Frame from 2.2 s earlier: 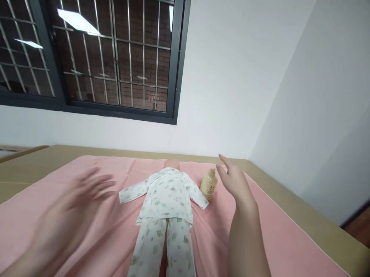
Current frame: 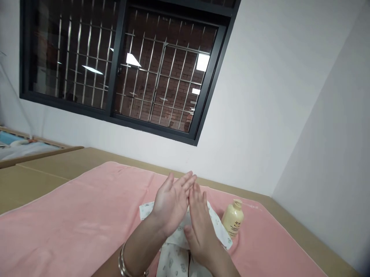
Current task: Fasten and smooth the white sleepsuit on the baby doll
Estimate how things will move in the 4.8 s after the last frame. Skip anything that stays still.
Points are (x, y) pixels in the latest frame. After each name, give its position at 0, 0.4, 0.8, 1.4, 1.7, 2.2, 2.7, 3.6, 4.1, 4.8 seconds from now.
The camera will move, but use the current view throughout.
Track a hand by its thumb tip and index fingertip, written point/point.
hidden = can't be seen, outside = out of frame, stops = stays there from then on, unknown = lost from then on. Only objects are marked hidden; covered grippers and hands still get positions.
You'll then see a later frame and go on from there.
baby doll in white patterned sleepsuit: (182, 231) (182, 231) (186, 225) (188, 226) (187, 225) (188, 224) (188, 224) (186, 232) stops
left hand: (176, 173)/(195, 172) (194, 186)/(207, 185) (187, 189)/(185, 185) (187, 199)/(186, 193) (187, 199)/(186, 193) (188, 199)/(183, 193) (189, 198)/(188, 195) (186, 198)/(183, 198) stops
right hand: (184, 229)/(191, 192) (191, 222)/(190, 191) (183, 209)/(182, 196) (192, 202)/(192, 195) (187, 207)/(183, 198) (199, 203)/(196, 202) (198, 199)/(196, 196) (195, 200)/(195, 204) (195, 200)/(193, 203) (197, 202)/(196, 206)

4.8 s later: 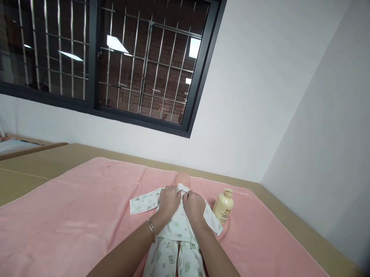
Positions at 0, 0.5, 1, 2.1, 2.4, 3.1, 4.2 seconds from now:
right hand: (189, 192)/(189, 195) (186, 192)/(184, 193) (185, 190)/(185, 186) (187, 190)/(186, 186) (187, 190)/(186, 186) (188, 193)/(186, 194) (186, 191)/(187, 195)

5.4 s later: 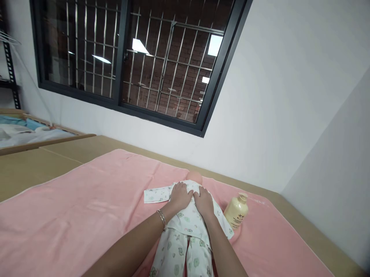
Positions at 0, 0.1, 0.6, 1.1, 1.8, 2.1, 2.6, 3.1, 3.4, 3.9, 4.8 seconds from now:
left hand: (191, 190)/(187, 187) (191, 190)/(187, 187) (191, 190)/(189, 187) (191, 189)/(189, 186) (188, 191)/(190, 185) (188, 190)/(188, 186) (190, 190)/(190, 185) (185, 187)/(183, 177) (182, 187)/(177, 176) (181, 186)/(176, 176) (222, 186)/(233, 192)
right hand: (197, 192)/(198, 187) (197, 192)/(198, 188) (197, 192)/(196, 189) (197, 191)/(198, 188) (194, 190)/(198, 187) (195, 193)/(199, 192) (196, 191)/(196, 191) (192, 190)/(192, 182) (188, 193)/(190, 184) (186, 195)/(189, 185) (247, 198)/(244, 187)

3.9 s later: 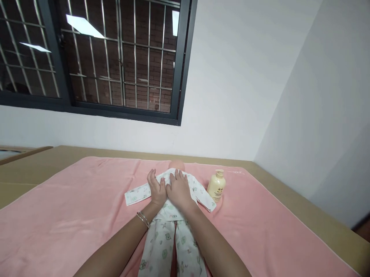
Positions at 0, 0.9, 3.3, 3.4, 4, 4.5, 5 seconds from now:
left hand: (162, 178)/(155, 170) (201, 167)/(212, 170) (161, 162)/(184, 162) (164, 161)/(187, 162) (168, 170)/(171, 169) (167, 175)/(169, 172) (171, 178)/(173, 174)
right hand: (168, 185)/(171, 174) (223, 172)/(220, 163) (179, 186)/(173, 166) (180, 178)/(176, 160) (174, 181)/(180, 173) (177, 180)/(182, 172) (178, 178)/(182, 175)

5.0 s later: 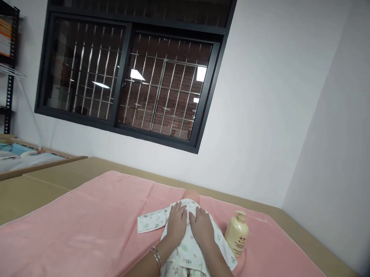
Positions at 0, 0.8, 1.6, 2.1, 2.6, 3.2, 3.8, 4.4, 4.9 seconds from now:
baby doll in white patterned sleepsuit: (188, 240) (189, 243) (189, 246) stops
left hand: (186, 210)/(188, 206) (186, 211)/(185, 208) (186, 213)/(186, 212) (186, 213)/(188, 211) (187, 213)/(185, 207) (187, 213)/(185, 204) (187, 214)/(190, 210) (187, 214)/(188, 214) (187, 214)/(187, 216)
right hand: (193, 212)/(196, 209) (193, 212)/(195, 212) (192, 213)/(193, 212) (193, 213)/(193, 209) (193, 213)/(197, 212) (193, 214)/(197, 207) (193, 215)/(195, 210) (194, 214)/(194, 213) (195, 215)/(195, 219)

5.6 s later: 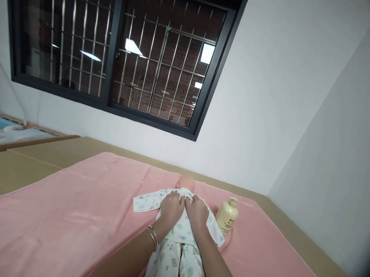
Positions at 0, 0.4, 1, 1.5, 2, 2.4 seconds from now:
right hand: (190, 196)/(191, 198) (190, 196)/(192, 191) (190, 197)/(191, 190) (191, 197)/(190, 197) stops

